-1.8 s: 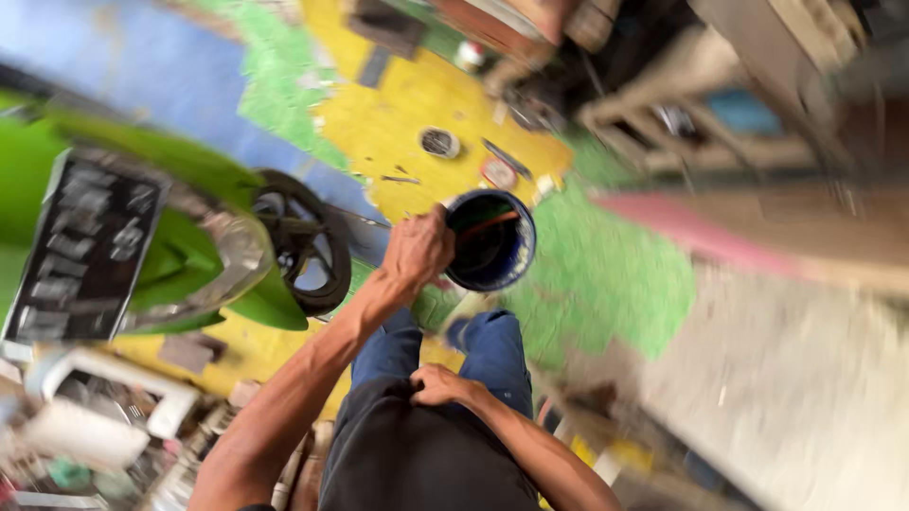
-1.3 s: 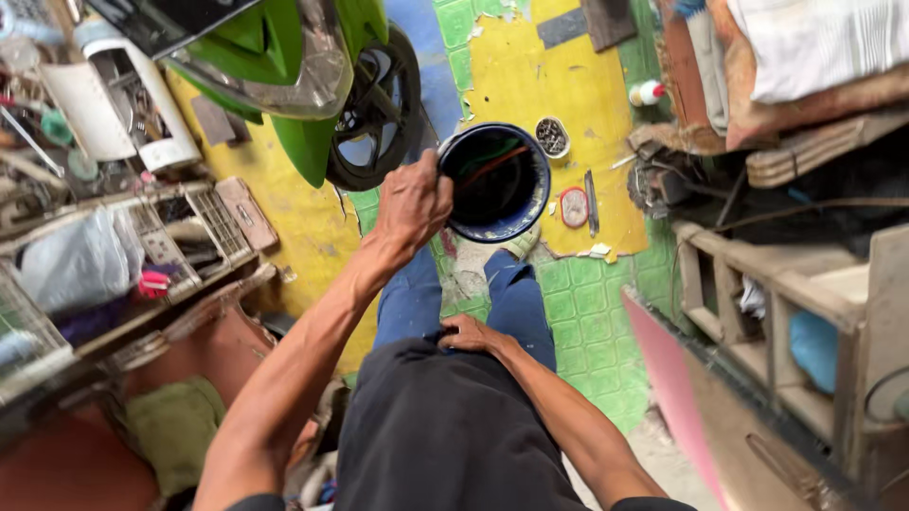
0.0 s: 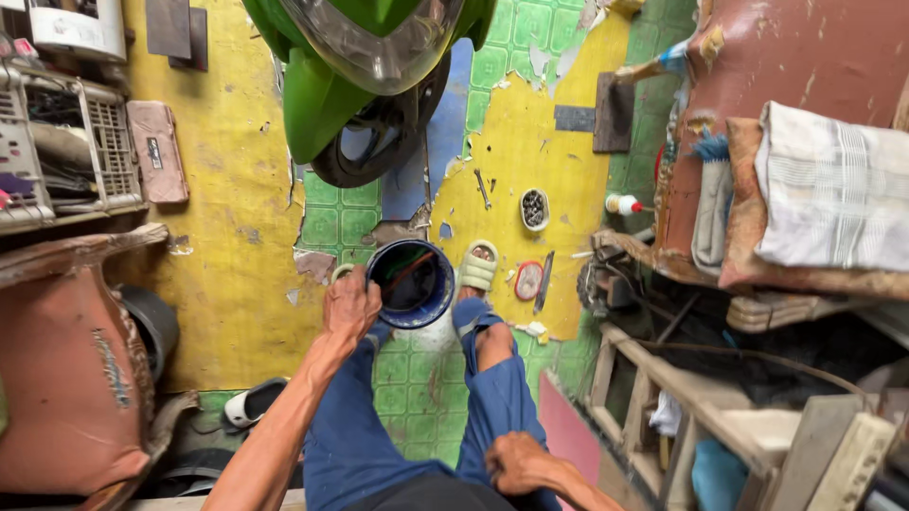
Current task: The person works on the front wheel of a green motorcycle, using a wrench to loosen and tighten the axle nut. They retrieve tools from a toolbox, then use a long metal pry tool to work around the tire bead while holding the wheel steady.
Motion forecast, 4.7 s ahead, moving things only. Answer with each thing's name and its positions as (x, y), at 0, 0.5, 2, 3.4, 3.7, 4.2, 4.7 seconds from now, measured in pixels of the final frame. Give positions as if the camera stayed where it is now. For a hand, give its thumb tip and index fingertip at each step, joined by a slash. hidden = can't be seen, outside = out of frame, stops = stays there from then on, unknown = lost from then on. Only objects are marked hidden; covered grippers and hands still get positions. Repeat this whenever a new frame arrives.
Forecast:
blue round can: (411, 284) (410, 261) (371, 233) (345, 242) stops
green-handled brush: (402, 263) (404, 244) hidden (373, 200) (352, 227) (357, 218) (377, 204)
orange-handled tool: (413, 265) (410, 249) hidden (354, 237) stops
left hand: (373, 287)/(369, 280) (384, 264)/(379, 260) (350, 227)/(346, 228) (337, 167)/(319, 157) (341, 176)/(316, 156) (335, 180)/(314, 153) (336, 168)/(321, 154)
right hand: (501, 476)/(497, 471) (492, 317)/(487, 306) (357, 243)/(356, 236) (365, 199)/(364, 193) (355, 233)/(350, 228) (353, 222)/(352, 219) (370, 201)/(366, 196)

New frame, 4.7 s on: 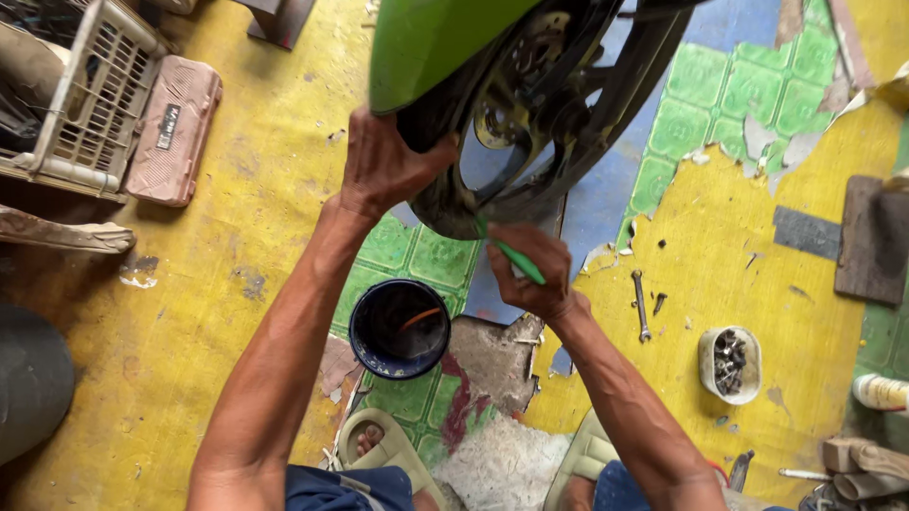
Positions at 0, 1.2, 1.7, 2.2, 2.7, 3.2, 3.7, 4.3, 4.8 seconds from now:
blue round can: (399, 328) (399, 328) (399, 328) (399, 328) (399, 328) (396, 328) (658, 236) (755, 164) (768, 168)
green-handled brush: (508, 253) (413, 312) (515, 244) (515, 277) (517, 250) (426, 282) (701, 218) (792, 152) (735, 176)
orange-handled tool: (419, 318) (419, 318) (419, 318) (419, 318) (419, 318) (419, 318) (673, 269) (761, 187) (771, 183)
black motorcycle front wheel: (537, 92) (531, 106) (539, 101) (531, 111) (530, 111) (530, 105) (520, 89) (511, 74) (527, 86)
left hand: (449, 144)/(429, 106) (441, 184)/(416, 125) (457, 162)/(412, 109) (464, 182)/(403, 109) (457, 176)/(403, 115) (451, 216)/(403, 159) (464, 215)/(426, 157) (450, 213)/(438, 181) (454, 207)/(415, 168)
right hand: (492, 243)/(491, 226) (420, 327)/(413, 312) (499, 247)/(498, 232) (506, 263)/(505, 249) (504, 249)/(502, 244) (407, 328)/(422, 304) (669, 249)/(681, 228) (767, 156)/(786, 149) (723, 176)/(710, 171)

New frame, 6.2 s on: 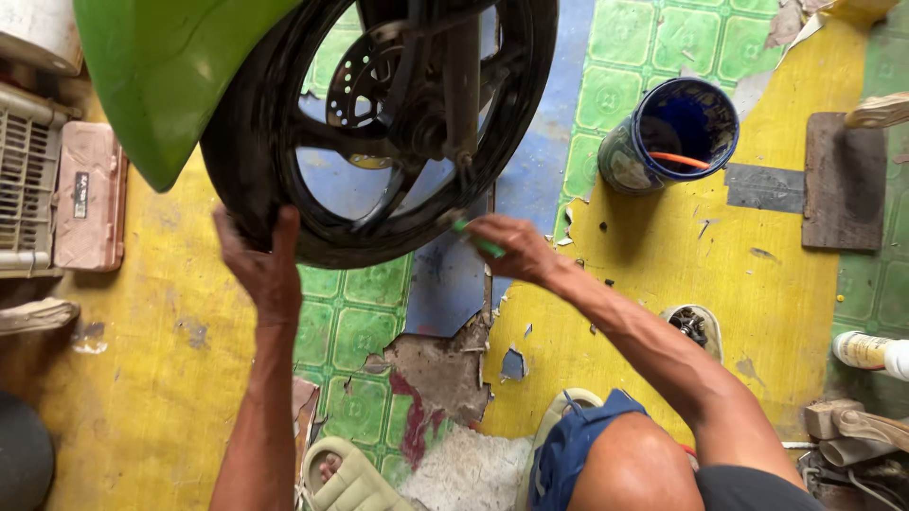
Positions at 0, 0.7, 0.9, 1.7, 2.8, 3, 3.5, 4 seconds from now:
green-handled brush: (477, 237) (685, 117) (698, 140) hidden (696, 159) stops
shiny silver tire lever: hidden hidden hidden hidden (603, 361) (561, 323) (625, 266) (730, 119)
dark flat steel tire lever: (708, 466) (708, 466) (708, 466) (719, 485) (620, 353) (573, 313) stops
black motorcycle front wheel: (384, 106) (367, 97) (383, 103) (409, 144) (375, 141) (364, 133) (371, 129) (368, 99)
left hand: (287, 211)/(250, 198) (300, 210)/(248, 191) (328, 221)/(264, 201) (322, 229)/(296, 221) (310, 218)/(251, 202) (310, 220)/(260, 206) (309, 215)/(265, 201) (314, 216)/(263, 191)
right hand: (472, 242)/(457, 228) (674, 118)/(683, 117) (708, 157)/(742, 137) (699, 496)/(715, 498) (630, 396)/(614, 390) (593, 355)/(582, 350) (631, 312)/(614, 280) (737, 144)/(739, 142)

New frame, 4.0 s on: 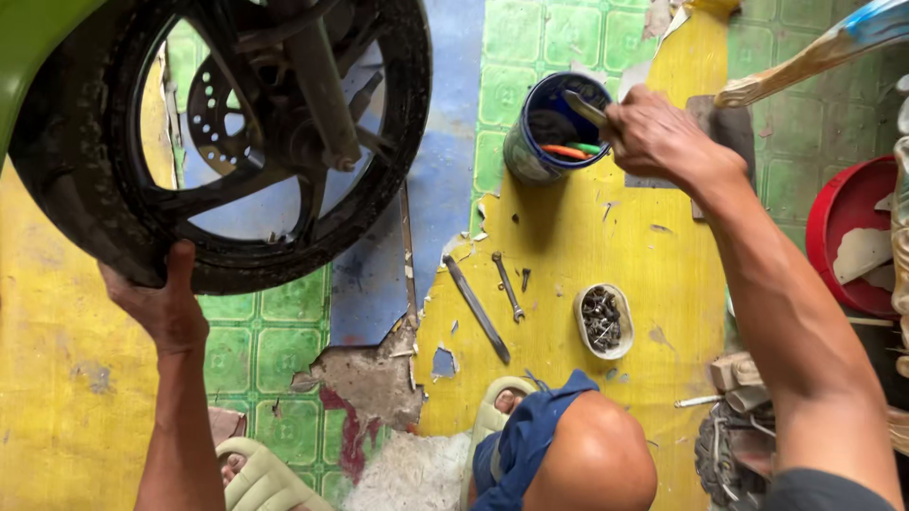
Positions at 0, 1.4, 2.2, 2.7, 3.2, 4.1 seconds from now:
shiny silver tire lever: (589, 111) (453, 294) (537, 190) (598, 115) (585, 144) (585, 144)
dark flat steel tire lever: (476, 308) (453, 297) (515, 199) (555, 136) (365, 278) (280, 313)
black motorcycle front wheel: (234, 114) (247, 136) (249, 120) (253, 127) (251, 135) (241, 149)
left hand: (187, 241)/(125, 220) (214, 255)/(166, 244) (198, 246)/(138, 225) (211, 270)/(112, 244) (199, 269)/(96, 236) (202, 264)/(177, 244)
right hand: (604, 133)/(608, 131) (460, 306)/(470, 302) (542, 133)/(549, 120) (575, 121)/(582, 125) (402, 301)/(396, 277) (305, 341)/(311, 321)

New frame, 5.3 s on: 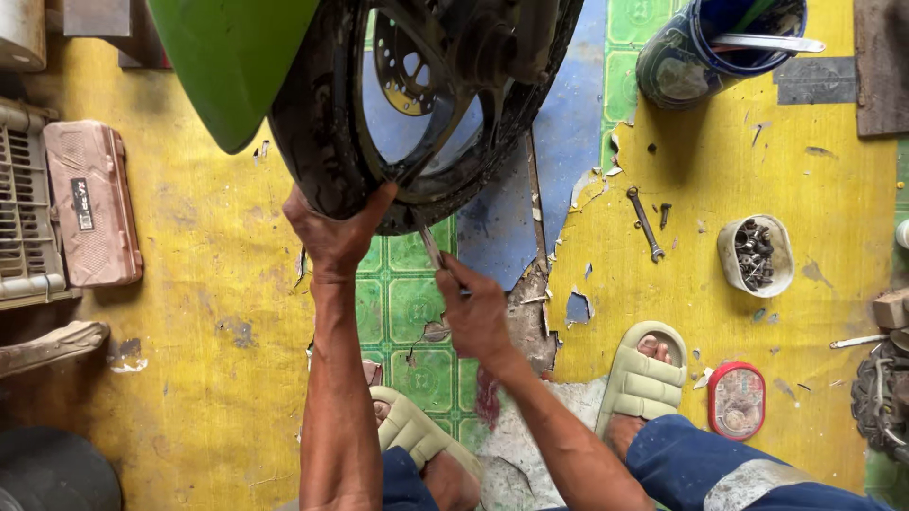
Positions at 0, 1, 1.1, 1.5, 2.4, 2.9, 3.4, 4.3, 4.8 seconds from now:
dark flat steel tire lever: (438, 257) (502, 264) (504, 248) (520, 191) (503, 121) (558, 146) (448, 258) (452, 249) (435, 255)
black motorcycle front wheel: (426, 68) (431, 47) (428, 53) (432, 46) (437, 43) (447, 43) (457, 41) (439, 63) (427, 54)
left hand: (391, 188)/(356, 165) (435, 151)/(418, 155) (438, 153)/(417, 156) (444, 147)/(417, 150) (450, 130)/(427, 146) (472, 129)/(447, 158) (459, 140)/(463, 114) (395, 158)/(304, 120) (404, 207)/(380, 188)
right hand: (445, 269)/(450, 246) (608, 252)/(555, 279) (619, 223)/(568, 258) (618, 82)/(576, 143) outside outside (456, 272)/(444, 257) (464, 266)/(456, 251) (442, 267)/(438, 249)

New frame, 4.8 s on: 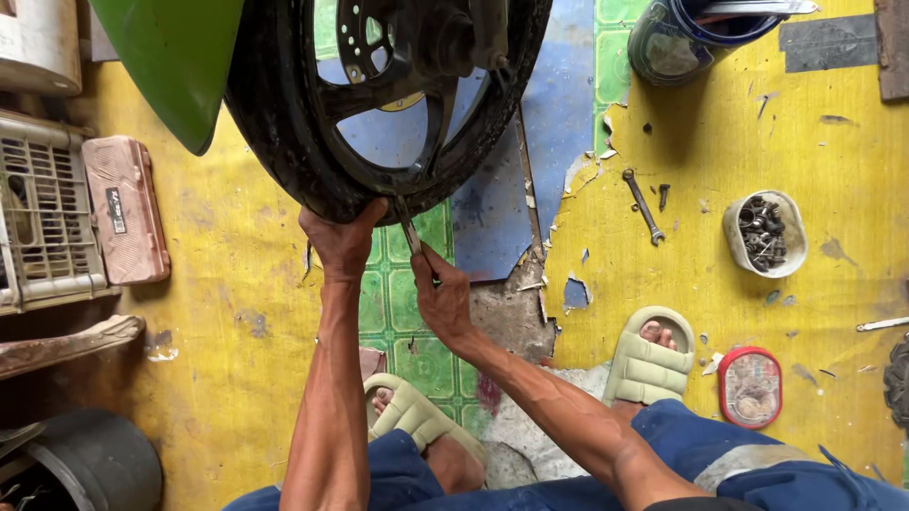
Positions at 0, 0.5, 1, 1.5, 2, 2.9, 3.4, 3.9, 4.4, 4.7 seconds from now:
shiny silver tire lever: (760, 7) (760, 7) (760, 7) (760, 7) (760, 7) (760, 7) (760, 7) (760, 7) outside outside
dark flat steel tire lever: (415, 243) (457, 232) (478, 227) (476, 121) (453, 67) (469, 79) (462, 79) (475, 46) outside outside
black motorcycle front wheel: (391, 50) (385, 59) (388, 63) (385, 54) (392, 41) (397, 24) (402, 22) (391, 12) (402, 12) (399, 24)
left hand: (380, 198)/(357, 181) (388, 199)/(362, 181) (417, 112)/(405, 77) (418, 93)/(376, 86) (453, 131)/(381, 93) (456, 114)/(383, 84) (450, 93)/(394, 62) (441, 83)/(390, 32) (447, 84)/(415, 32) (388, 222)/(311, 181)
right hand: (420, 254)/(419, 237) (456, 290)/(452, 232) (506, 221)/(505, 248) (512, 54)/(536, 114) outside (457, 71)/outside (459, 33)/outside outside (727, 0)/(743, 1) outside

